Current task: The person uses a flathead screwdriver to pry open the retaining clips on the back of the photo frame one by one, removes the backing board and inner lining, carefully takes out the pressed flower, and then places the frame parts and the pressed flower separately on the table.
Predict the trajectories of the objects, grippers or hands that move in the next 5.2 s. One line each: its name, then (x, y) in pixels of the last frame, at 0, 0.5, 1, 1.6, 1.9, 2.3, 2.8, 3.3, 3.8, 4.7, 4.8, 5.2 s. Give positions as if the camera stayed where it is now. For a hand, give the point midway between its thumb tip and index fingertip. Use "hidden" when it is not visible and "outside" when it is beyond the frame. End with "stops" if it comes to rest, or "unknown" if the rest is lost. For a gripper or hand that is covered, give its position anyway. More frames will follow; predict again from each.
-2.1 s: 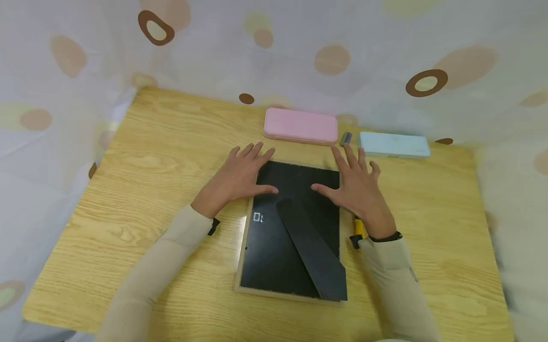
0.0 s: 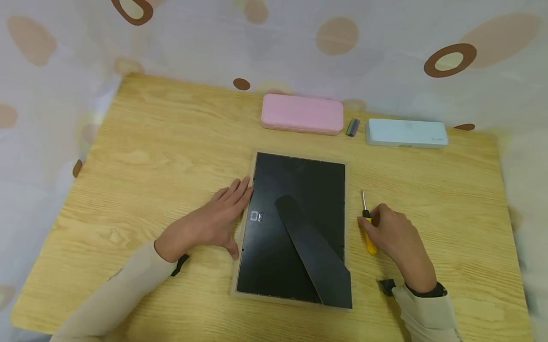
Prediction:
yellow-handled flathead screwdriver: (367, 221) (378, 203) (352, 190) (326, 187) (315, 186) (302, 184) (293, 184) (287, 181) (284, 180) stops
right hand: (368, 219) (377, 202) (350, 192) (326, 190) (315, 189) (304, 187) (302, 187) (295, 184) (292, 183) stops

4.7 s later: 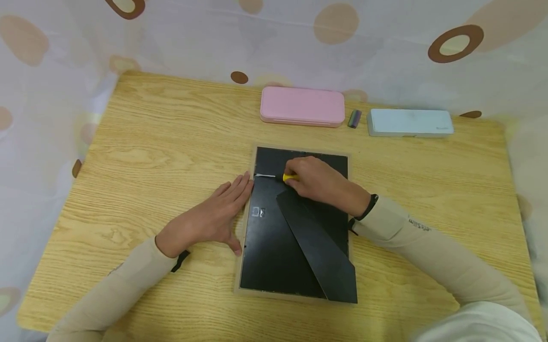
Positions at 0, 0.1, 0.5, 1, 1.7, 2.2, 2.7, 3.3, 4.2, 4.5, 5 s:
yellow-handled flathead screwdriver: (283, 177) (283, 177) (282, 175) (280, 172) (276, 170) (272, 167) (269, 166) (264, 164) (260, 162) stops
right hand: (291, 181) (291, 180) (291, 178) (288, 175) (283, 171) (280, 170) (275, 168) (269, 166) (263, 165) stops

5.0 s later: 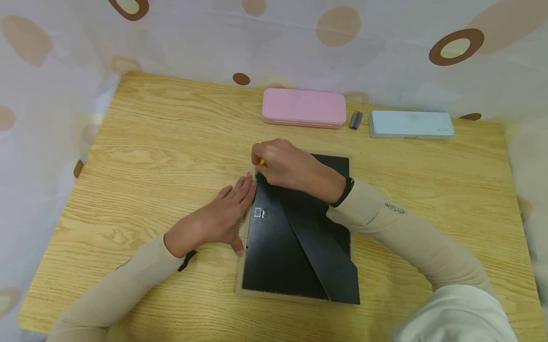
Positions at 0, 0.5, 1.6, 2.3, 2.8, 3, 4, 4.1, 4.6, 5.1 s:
yellow-handled flathead screwdriver: (261, 163) (260, 163) (259, 161) (271, 163) (270, 167) (269, 167) (274, 166) (271, 165) (261, 165) hidden
right hand: (263, 168) (261, 167) (260, 165) (276, 165) (273, 168) (273, 168) (274, 168) (272, 167) (264, 166) (258, 164)

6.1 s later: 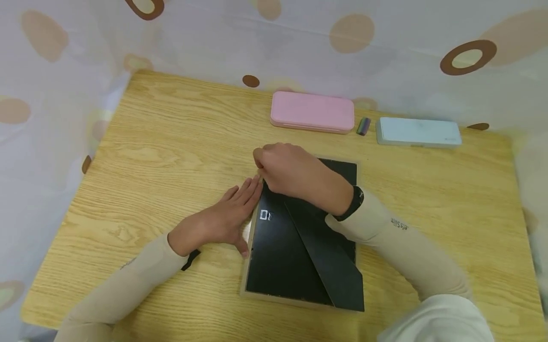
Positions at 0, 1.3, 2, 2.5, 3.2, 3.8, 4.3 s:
yellow-handled flathead screwdriver: hidden (312, 187) (318, 198) (315, 208) (306, 223) (308, 226) (308, 227)
right hand: (269, 169) (320, 190) (323, 203) (321, 211) (313, 224) (316, 227) (317, 228)

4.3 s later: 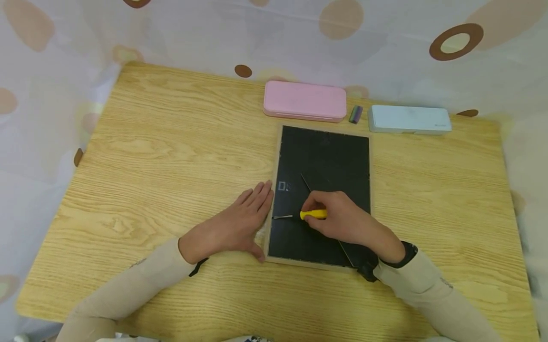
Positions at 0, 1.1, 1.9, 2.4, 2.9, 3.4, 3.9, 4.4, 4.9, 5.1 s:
yellow-handled flathead screwdriver: (302, 215) (303, 212) (296, 217) (293, 214) (288, 210) (285, 208) hidden hidden hidden (283, 202)
right hand: (310, 216) (308, 212) (302, 219) (297, 215) (288, 212) (282, 209) (276, 208) (272, 205) (272, 204) (277, 204)

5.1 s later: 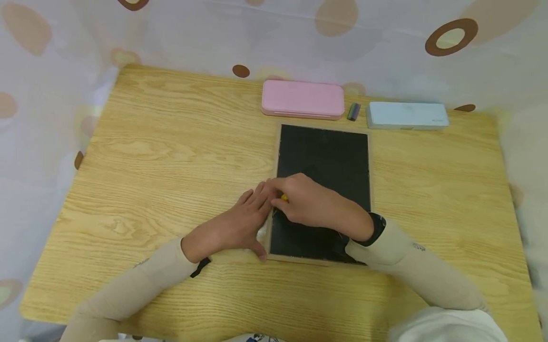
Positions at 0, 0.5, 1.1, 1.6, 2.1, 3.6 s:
yellow-handled flathead screwdriver: (283, 199) (290, 201) (291, 201) (282, 204) (271, 207) (290, 205)
left hand: (279, 222) (277, 220) (277, 209) (278, 210) (279, 209) (281, 192)
right hand: (277, 202) (288, 204) (289, 206) (282, 208) (271, 209) (290, 210)

